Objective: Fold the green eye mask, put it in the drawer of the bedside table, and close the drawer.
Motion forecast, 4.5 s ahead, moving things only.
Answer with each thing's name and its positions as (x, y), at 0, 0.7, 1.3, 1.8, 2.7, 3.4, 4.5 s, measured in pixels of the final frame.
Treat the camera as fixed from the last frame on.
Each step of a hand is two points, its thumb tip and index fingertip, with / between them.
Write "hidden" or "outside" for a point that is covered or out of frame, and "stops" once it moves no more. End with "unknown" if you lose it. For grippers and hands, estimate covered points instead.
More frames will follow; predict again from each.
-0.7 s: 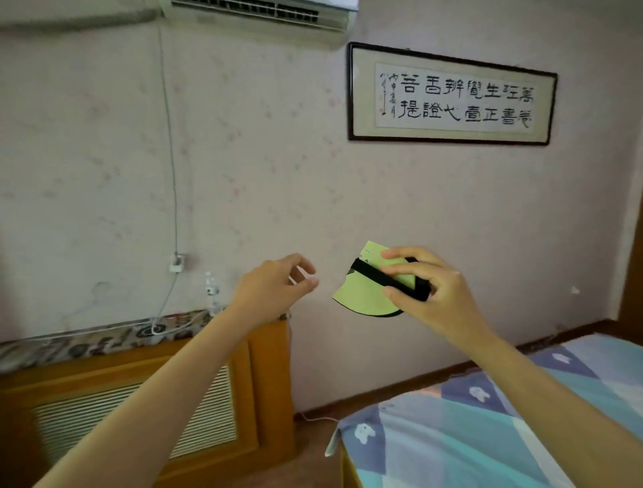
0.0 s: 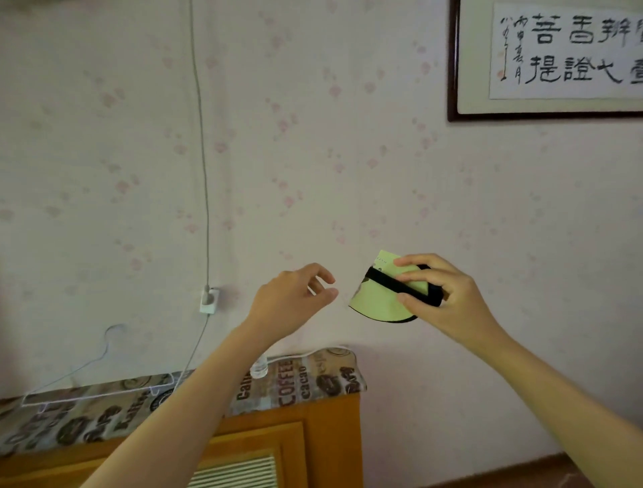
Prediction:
green eye mask with black strap: (392, 288) (417, 255) (513, 245) (606, 233) outside outside outside
left hand: (338, 287)/(335, 283) (380, 251)/(380, 249) (478, 240)/(479, 239) (582, 228)/(585, 226) outside outside outside
right hand: (400, 297)/(395, 285) (420, 260)/(418, 253) (517, 248)/(513, 241) (609, 235)/(606, 229) outside outside outside

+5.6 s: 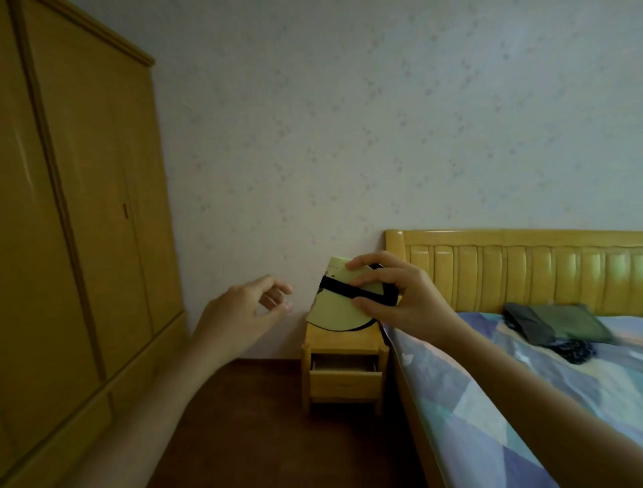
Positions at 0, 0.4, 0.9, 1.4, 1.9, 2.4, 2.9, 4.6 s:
green eye mask with black strap: (350, 294) (348, 255) (342, 236) (334, 237) (341, 269) (339, 318) (339, 365) (333, 358)
wooden bedside table drawer: (346, 383) (346, 383) (346, 383) (346, 383) (346, 383) (346, 383) (346, 383) (335, 373)
left hand: (293, 303)/(293, 292) (310, 261)/(310, 257) (315, 239)/(314, 236) (319, 238)/(319, 237) (332, 267)/(333, 269) (332, 318)/(332, 319) (332, 364)/(336, 363) (329, 372)/(331, 352)
right hand: (357, 299)/(349, 285) (352, 256)/(347, 247) (345, 237)/(341, 231) (336, 237)/(334, 233) (343, 269)/(342, 267) (341, 319)/(339, 317) (342, 366)/(339, 362) (338, 370)/(334, 360)

